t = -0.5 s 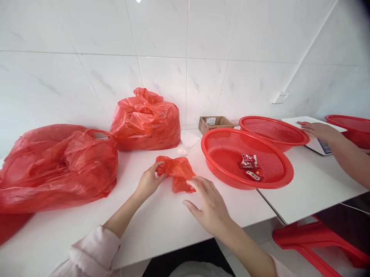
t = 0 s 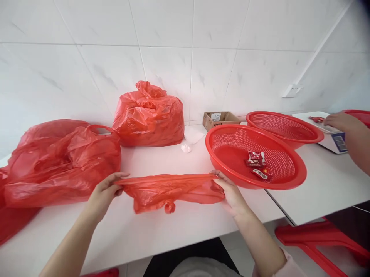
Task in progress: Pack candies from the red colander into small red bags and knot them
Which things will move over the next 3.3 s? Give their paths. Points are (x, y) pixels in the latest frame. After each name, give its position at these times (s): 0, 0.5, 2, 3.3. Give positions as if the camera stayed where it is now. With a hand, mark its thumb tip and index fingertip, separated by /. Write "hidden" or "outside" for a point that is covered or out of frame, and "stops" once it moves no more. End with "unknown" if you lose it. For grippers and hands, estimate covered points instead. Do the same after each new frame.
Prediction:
small red plastic bag: (171, 191) (183, 192) (180, 186) (212, 208)
left hand: (124, 181)/(128, 174) (161, 189)/(167, 184) (142, 178)/(156, 169) (178, 190)/(187, 176)
right hand: (213, 177)/(212, 175) (203, 188)/(203, 173) (209, 184)/(192, 170) unknown

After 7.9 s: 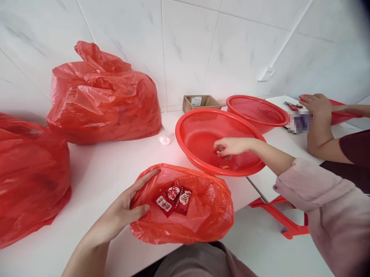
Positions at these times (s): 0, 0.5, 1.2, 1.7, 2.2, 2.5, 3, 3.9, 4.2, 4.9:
small red plastic bag: (183, 205) (185, 207) (184, 208) (175, 210) (171, 224) outside outside outside (101, 252) outside
small dark red candy: (219, 148) (168, 221) (168, 221) (168, 221) hidden hidden hidden hidden hidden hidden
small red and yellow candy: (225, 167) (225, 167) (210, 144) (182, 216) hidden hidden hidden hidden hidden hidden
left hand: (152, 204)/(157, 171) (152, 203)/(156, 170) (153, 203)/(156, 171) (145, 201)/(138, 168) (79, 225)/(79, 216) (0, 204)/(37, 210) unknown
right hand: (218, 157)/(218, 154) (207, 156)/(207, 150) (208, 148)/(207, 148) (204, 218)/(200, 213) (241, 216)/(243, 218) outside/(264, 233) (216, 232)/(223, 223) (223, 180)/(210, 188) (251, 99)/(242, 98) (99, 130)/(79, 111)

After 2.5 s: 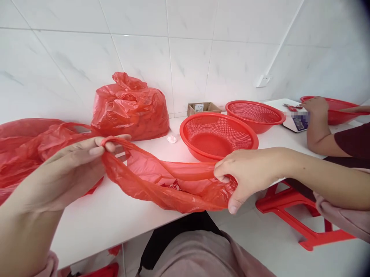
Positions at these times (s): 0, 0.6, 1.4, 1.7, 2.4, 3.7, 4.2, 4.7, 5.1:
small red plastic bag: (173, 187) (159, 184) (162, 186) (143, 161) (147, 180) (160, 156) (167, 167) (158, 181) (161, 187)
left hand: (108, 141)/(117, 147) (110, 154)/(118, 117) (158, 151)/(157, 126) (110, 117)/(117, 94) (162, 109)/(170, 127) (126, 154)/(133, 157) (145, 122)/(159, 126) (145, 143)/(157, 145) (144, 164)/(149, 156)
right hand: (232, 211)/(235, 184) (192, 156)/(197, 157) (197, 136)/(191, 140) (207, 97)/(203, 97) (145, 112)/(136, 106) (187, 122)/(187, 131) (160, 109)/(157, 117) (152, 164)/(158, 151) (163, 169)/(166, 163)

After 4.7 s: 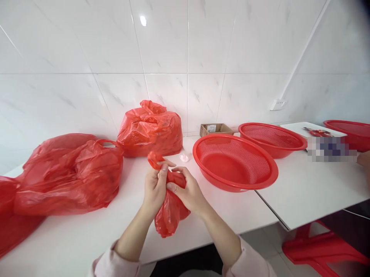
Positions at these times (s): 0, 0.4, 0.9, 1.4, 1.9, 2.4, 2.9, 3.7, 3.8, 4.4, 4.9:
small red plastic bag: (172, 204) (173, 210) (173, 211) (182, 235) (178, 224) (185, 231) (168, 216) (174, 210) (175, 208) (176, 209) (187, 196)
left hand: (164, 164)/(173, 166) (160, 184)/(164, 175) (157, 198)/(160, 188) (172, 229)/(180, 215) (168, 216)/(174, 202) (177, 209)/(181, 199) (153, 202)/(162, 199) (149, 184)/(155, 196) (163, 177)/(164, 190) (177, 176)/(179, 194) (181, 186)/(183, 165)
right hand: (168, 185)/(173, 171) (177, 190)/(180, 185) (191, 187)/(190, 188) (174, 207)/(174, 212) (189, 187)/(185, 188) (181, 194)/(181, 199) (188, 185)/(185, 190) (193, 172)/(194, 179) (181, 169)/(179, 175) (173, 159)/(174, 157) (181, 164)/(183, 166)

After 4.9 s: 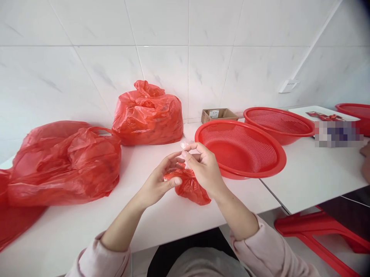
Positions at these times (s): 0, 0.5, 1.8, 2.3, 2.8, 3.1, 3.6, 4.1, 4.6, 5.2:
small red plastic bag: (191, 187) (185, 189) (188, 205) (186, 206) (175, 208) (178, 186) (171, 175) (184, 195) (176, 192) (174, 201)
left hand: (184, 177)/(185, 154) (179, 158)/(188, 164) (186, 179)/(193, 177) (183, 172)/(176, 185) (186, 171)/(178, 188) (170, 163)/(175, 167) (166, 166)/(163, 166) (177, 181)/(177, 181) (169, 174)/(164, 171) (171, 176)/(173, 175)
right hand: (183, 153)/(186, 155) (208, 147)/(200, 143) (176, 148)/(168, 155) (179, 159)/(169, 151) (170, 148)/(168, 149) (187, 150)/(201, 161) (196, 165)/(203, 170) (176, 179)/(174, 175) (174, 187)/(174, 183) (178, 181)/(176, 180)

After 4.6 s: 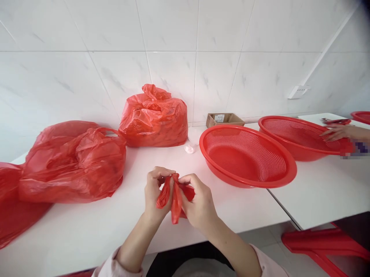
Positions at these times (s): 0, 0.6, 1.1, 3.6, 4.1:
small red plastic bag: (179, 198) (176, 208) (179, 219) hidden hidden
red plastic colander: (247, 156) (247, 156) (247, 156) (290, 163) (304, 135)
left hand: (173, 179)/(168, 175) (174, 181)/(177, 180) (178, 184)/(178, 184) (252, 161)/(249, 156) (222, 141)/(225, 144)
right hand: (177, 192)/(178, 188) (182, 186)/(180, 185) (188, 180)/(186, 185) unknown

